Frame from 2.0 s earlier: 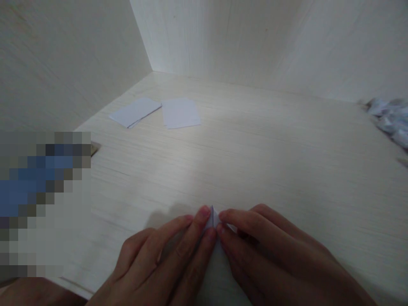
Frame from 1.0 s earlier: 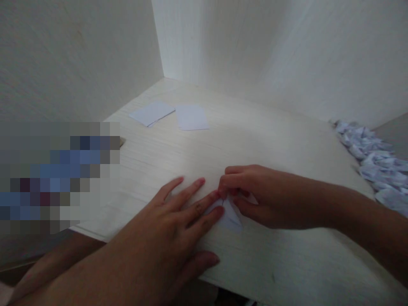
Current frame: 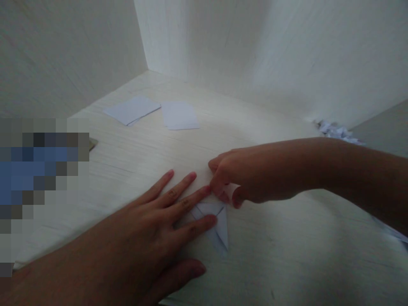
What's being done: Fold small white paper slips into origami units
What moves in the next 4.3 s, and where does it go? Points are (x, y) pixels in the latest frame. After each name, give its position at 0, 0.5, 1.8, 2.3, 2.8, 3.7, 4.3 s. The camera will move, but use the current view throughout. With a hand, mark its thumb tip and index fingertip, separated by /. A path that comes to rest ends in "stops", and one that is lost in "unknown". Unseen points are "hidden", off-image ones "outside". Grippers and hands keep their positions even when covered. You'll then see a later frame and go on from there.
folded white paper triangle: (216, 220) (214, 220) (214, 219) (214, 223) (214, 224) (247, 201) (252, 196)
right hand: (235, 195)/(234, 205) (232, 242)/(220, 220) (238, 238)/(225, 210) (237, 274)/(222, 242) (236, 296)/(227, 259) (256, 211)/(246, 192) (257, 214)/(253, 192)

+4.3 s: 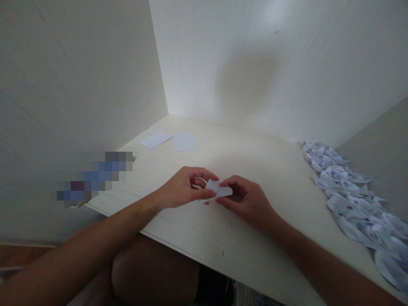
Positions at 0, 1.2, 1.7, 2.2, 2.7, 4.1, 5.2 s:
folded white paper triangle: (216, 190) (220, 187) (221, 185) (221, 183) (223, 182) (222, 179) (218, 183)
left hand: (217, 194)/(217, 184) (213, 198)/(221, 179) (214, 198)/(222, 178) (217, 193)/(222, 177) (218, 193)/(220, 179) (219, 188)/(219, 184) (219, 189)/(204, 182)
right hand: (217, 200)/(219, 189) (219, 194)/(224, 184) (220, 192)/(226, 183) (221, 190)/(226, 180) (224, 189)/(229, 179) (224, 184)/(225, 185) (219, 188)/(231, 186)

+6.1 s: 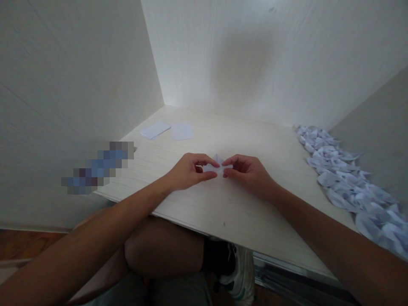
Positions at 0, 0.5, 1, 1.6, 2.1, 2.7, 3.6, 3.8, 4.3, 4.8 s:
left hand: (216, 173)/(218, 168) (218, 170)/(222, 160) (221, 169)/(220, 161) (222, 168)/(221, 166) (219, 165)/(217, 164) (219, 169)/(218, 167) (218, 165)/(213, 166) (219, 164)/(213, 165) (216, 169)/(215, 163) (216, 163)/(212, 153)
right hand: (223, 170)/(222, 167) (222, 170)/(222, 162) (224, 166)/(220, 163) (222, 168)/(218, 169) (223, 166)/(221, 166) (221, 167)/(219, 168) (227, 165)/(227, 169) (226, 163)/(227, 169) (227, 164)/(226, 163) (221, 167)/(225, 170)

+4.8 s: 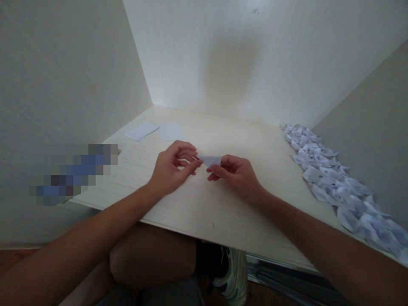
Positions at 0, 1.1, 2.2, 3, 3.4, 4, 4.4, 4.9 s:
folded white paper triangle: (212, 162) (210, 163) (212, 163) (213, 158) (213, 155) stops
left hand: (203, 163)/(199, 153) (200, 161)/(200, 158) (203, 162)/(202, 158) (198, 159)/(198, 162) stops
right hand: (209, 167)/(213, 170) (214, 167)/(210, 168) (214, 168)/(212, 167) (219, 163)/(228, 156) (226, 158)/(230, 157) (228, 156)/(229, 152) stops

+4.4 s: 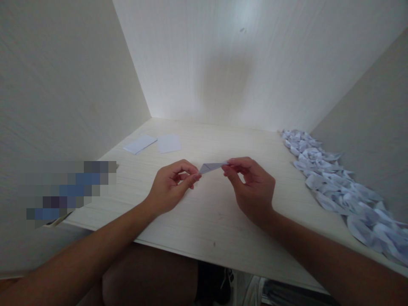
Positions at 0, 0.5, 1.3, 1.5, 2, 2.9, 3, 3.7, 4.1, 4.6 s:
left hand: (201, 175)/(198, 178) (200, 173)/(197, 177) (196, 171)/(196, 175) (196, 170)/(196, 173) (198, 168)/(194, 168) (198, 167)/(192, 162) (198, 166)/(192, 163) (197, 172)/(193, 169) (192, 174)/(194, 174) (202, 183)/(208, 180)
right hand: (224, 167)/(225, 163) (224, 165)/(224, 164) (221, 166)/(220, 169) (220, 167)/(219, 170) (218, 170)/(222, 169) (206, 184)/(209, 180) (206, 186)/(209, 181) (209, 187)/(210, 179) (214, 179)/(213, 169) (220, 165)/(226, 162)

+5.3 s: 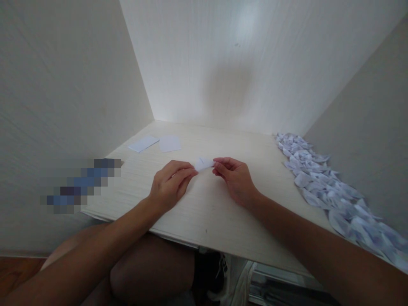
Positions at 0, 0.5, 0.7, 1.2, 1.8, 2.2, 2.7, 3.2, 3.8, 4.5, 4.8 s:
folded white paper triangle: (203, 163) (202, 166) (202, 169) (201, 169) (199, 170) (196, 170) (196, 171) (196, 173) (198, 174) (199, 163) (200, 162)
left hand: (192, 173)/(197, 173) (192, 171)/(196, 172) (191, 168)/(189, 167) (192, 165)/(184, 164) (194, 167)/(190, 162) (192, 169)/(194, 163) (187, 162)/(188, 162) (189, 161)/(188, 165) (191, 167)/(189, 165) stops
right hand: (212, 162)/(213, 161) (211, 163)/(212, 164) (209, 166)/(212, 166) (208, 167)/(213, 162) (208, 169)/(212, 165) (207, 172)/(210, 168) (206, 173)/(208, 171) (205, 179)/(205, 173) (204, 181)/(202, 177) (205, 172)/(207, 170) (207, 170)/(210, 164)

